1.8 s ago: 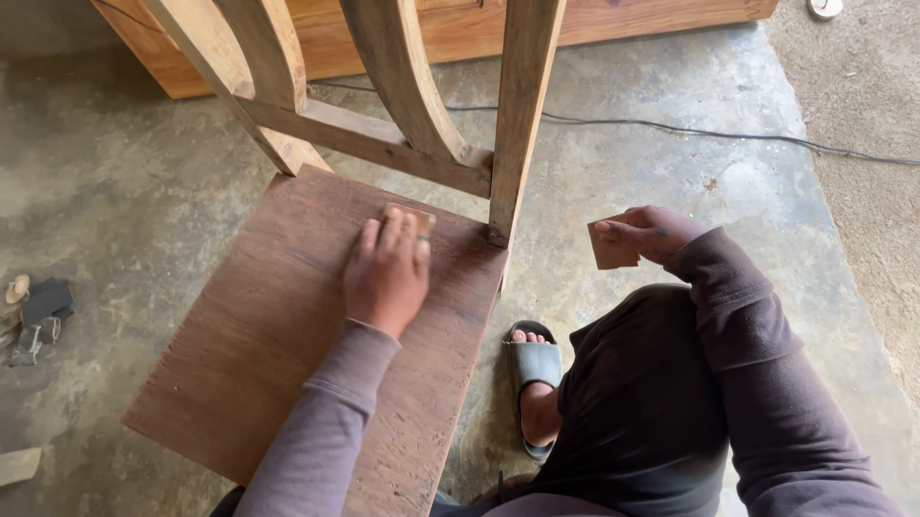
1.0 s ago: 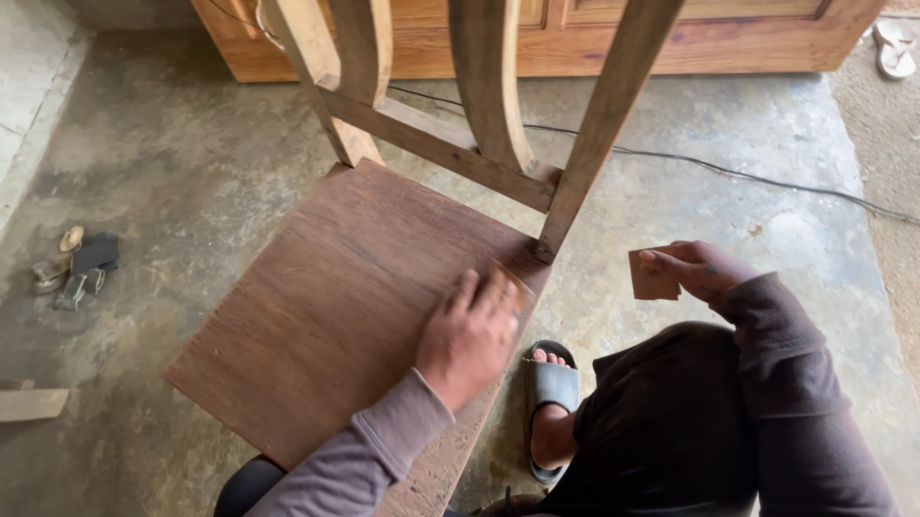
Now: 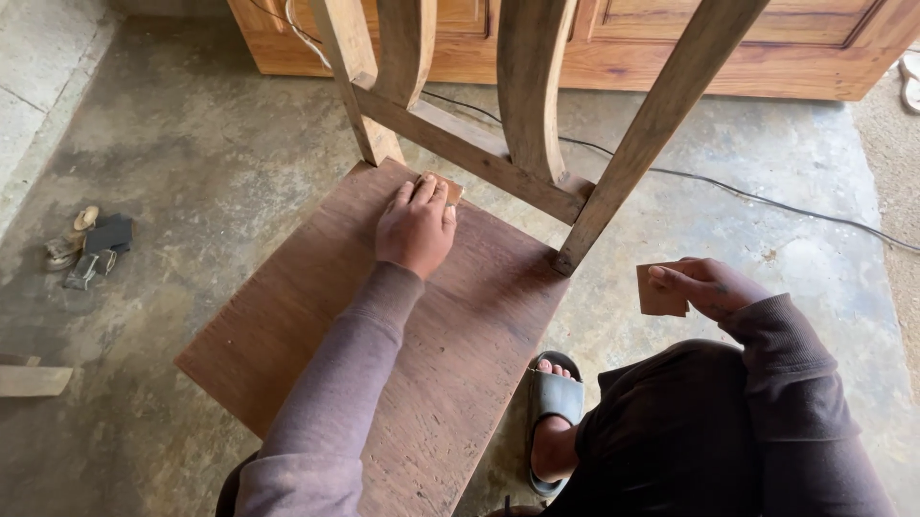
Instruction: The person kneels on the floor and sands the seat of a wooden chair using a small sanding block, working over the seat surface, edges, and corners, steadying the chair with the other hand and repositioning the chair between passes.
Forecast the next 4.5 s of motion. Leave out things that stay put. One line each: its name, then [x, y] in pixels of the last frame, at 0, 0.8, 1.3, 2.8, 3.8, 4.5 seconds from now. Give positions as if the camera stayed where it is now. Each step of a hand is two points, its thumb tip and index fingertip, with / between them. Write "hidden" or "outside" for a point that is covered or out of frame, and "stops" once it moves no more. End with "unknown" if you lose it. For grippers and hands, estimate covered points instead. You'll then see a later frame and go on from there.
small sanding block: [440, 191] [502, 224] [450, 194] [415, 178] [421, 186] [444, 208]
left hand: [460, 209]/[450, 186] [517, 250]/[513, 225] [469, 213]/[460, 190] [421, 197]/[415, 173] [426, 205]/[422, 177] [450, 225]/[445, 201]

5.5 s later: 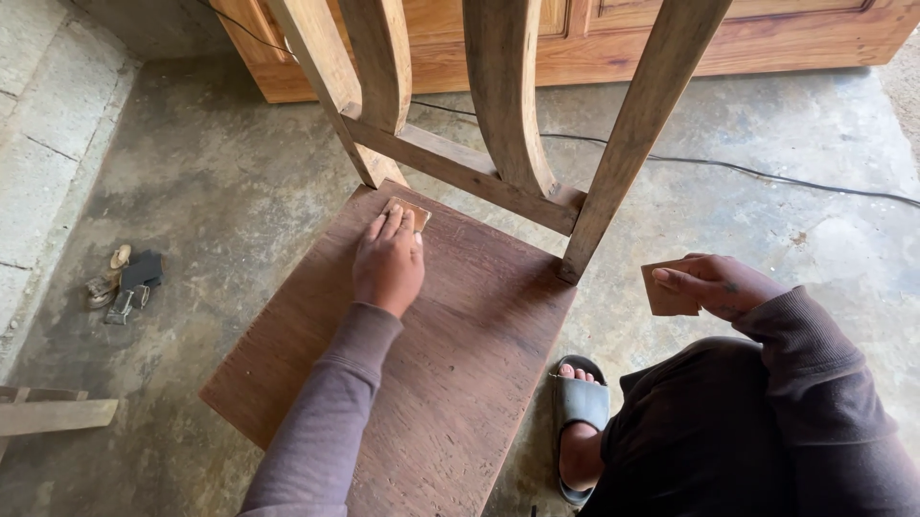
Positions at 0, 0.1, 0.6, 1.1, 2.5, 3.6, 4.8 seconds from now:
small sanding block: [407, 217] [436, 228] [390, 221] [426, 244] [486, 347] [491, 349] [514, 395]
brown sandpaper piece: [668, 289] [669, 288] [668, 289] [668, 289] [477, 396] [189, 348] [237, 337]
left hand: [425, 240]/[416, 215] [447, 251]/[439, 225] [404, 244]/[396, 219] [430, 269]/[426, 243] [461, 395]/[484, 375] [191, 351]/[188, 337] [237, 335]/[236, 329]
right hand: [662, 275]/[662, 286] [663, 273]/[663, 288] [660, 274]/[661, 282] [662, 276]/[659, 286] [520, 417]/[503, 404] [503, 396]/[486, 330] [526, 441]/[502, 390]

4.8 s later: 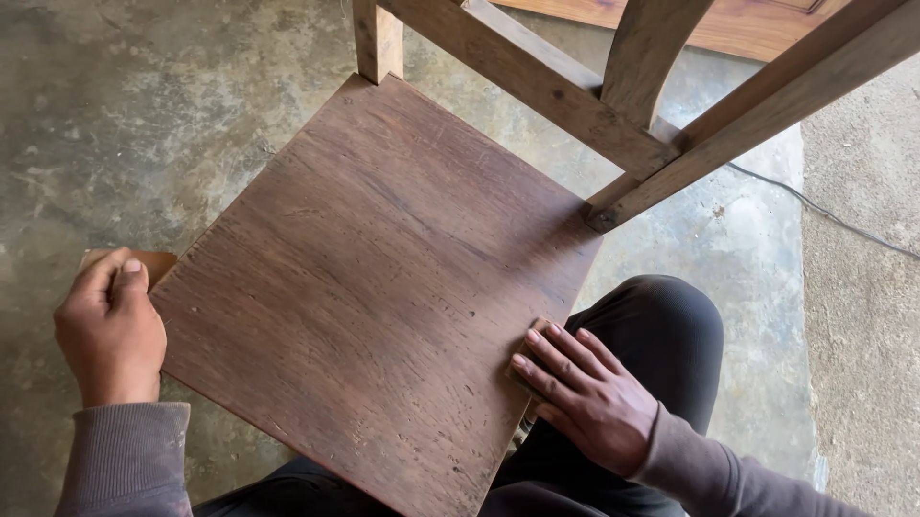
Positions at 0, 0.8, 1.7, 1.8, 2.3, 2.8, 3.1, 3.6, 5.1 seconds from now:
small sanding block: [538, 359] [497, 305] [500, 317] [503, 317] [506, 316] [538, 388] [488, 323] [493, 294] [533, 362]
brown sandpaper piece: [129, 269] [127, 275] [79, 282] [75, 280] [87, 295] [84, 291] stops
left hand: [131, 265]/[125, 257] [133, 271]/[134, 266] [106, 273]/[92, 271] [104, 269]/[88, 268] [123, 286]/[92, 277] [114, 285]/[91, 277] [107, 284]/[85, 277] [101, 286]/[82, 279] [99, 285]/[85, 278]
right hand: [537, 406]/[516, 353] [495, 360]/[474, 298] [496, 360]/[483, 303] [499, 359]/[487, 297] [505, 367]/[482, 297] [534, 445]/[507, 373] [491, 390]/[462, 313] [495, 358]/[469, 281] [527, 432]/[499, 346]

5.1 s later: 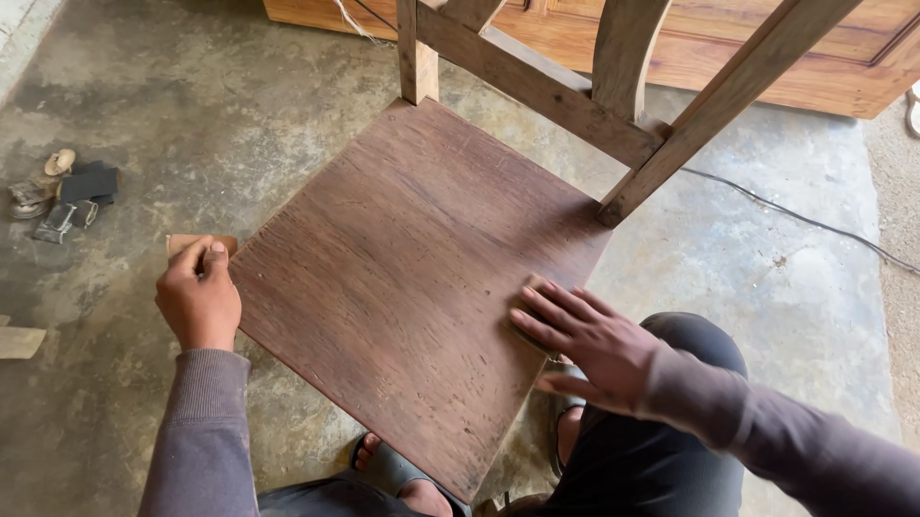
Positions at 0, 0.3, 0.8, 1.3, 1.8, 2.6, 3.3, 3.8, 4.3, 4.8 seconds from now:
small sanding block: [538, 316] [514, 304] [550, 336] [500, 282] [508, 254] [531, 283] [506, 301] [460, 294] [519, 355] [510, 354]
right hand: [533, 384]/[510, 304] [512, 372]/[489, 296] [546, 397]/[530, 325] [496, 339]/[479, 270] [513, 312]/[495, 246] [522, 345]/[507, 268] [499, 362]/[480, 290] [450, 352]/[441, 284] [504, 419]/[498, 347] [494, 413]/[488, 341]

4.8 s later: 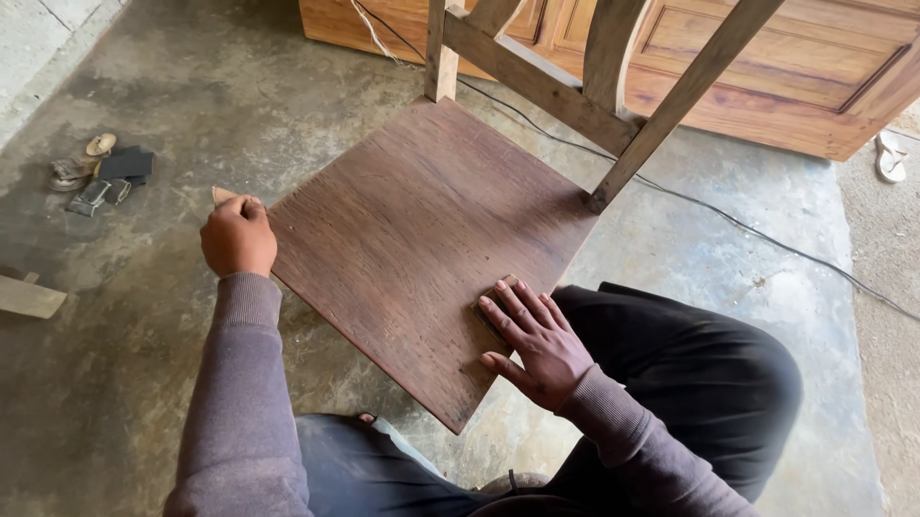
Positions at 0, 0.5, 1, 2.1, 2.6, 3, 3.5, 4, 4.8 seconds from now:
small sanding block: [503, 307] [468, 245] [507, 284] [464, 277] [428, 278] [480, 344] [457, 329] [416, 308] [426, 359]
right hand: [485, 357]/[484, 296] [455, 288]/[451, 233] [494, 333]/[488, 274] [460, 337]/[446, 277] [428, 334]/[416, 277] [472, 403]/[458, 336] [451, 392]/[435, 326] [410, 371]/[400, 308] [422, 429]/[407, 358]

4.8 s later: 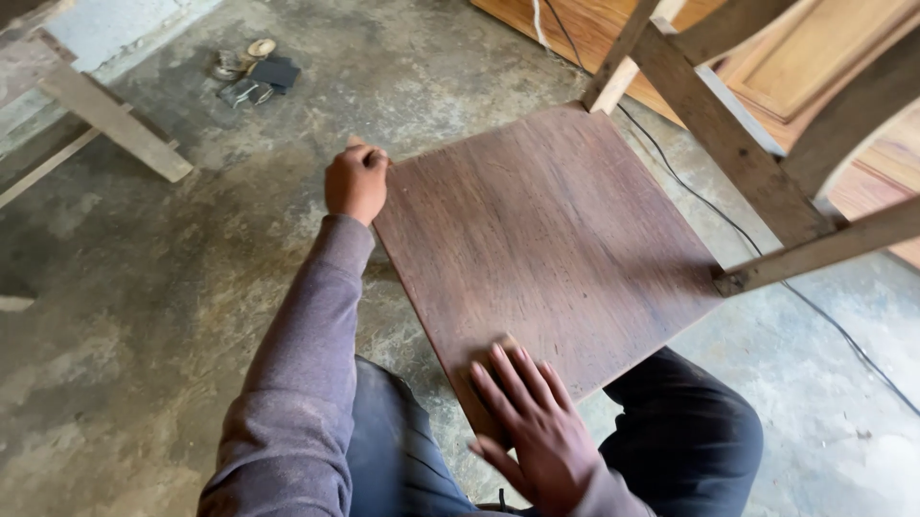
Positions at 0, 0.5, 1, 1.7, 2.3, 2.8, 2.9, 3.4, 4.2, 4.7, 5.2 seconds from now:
small sanding block: [497, 373] [448, 334] [473, 400] [477, 381] [514, 395] [524, 374] [539, 390] [512, 316] [548, 333] [546, 269] [611, 352]
right hand: [469, 441]/[479, 365] [427, 395]/[436, 324] [449, 465]/[458, 385] [452, 445]/[458, 368] [484, 457]/[493, 380] [496, 435]/[508, 358] [509, 454]/[522, 375] [485, 365]/[496, 298] [522, 383]/[534, 315] [520, 314]/[533, 254] [582, 396]/[595, 331]

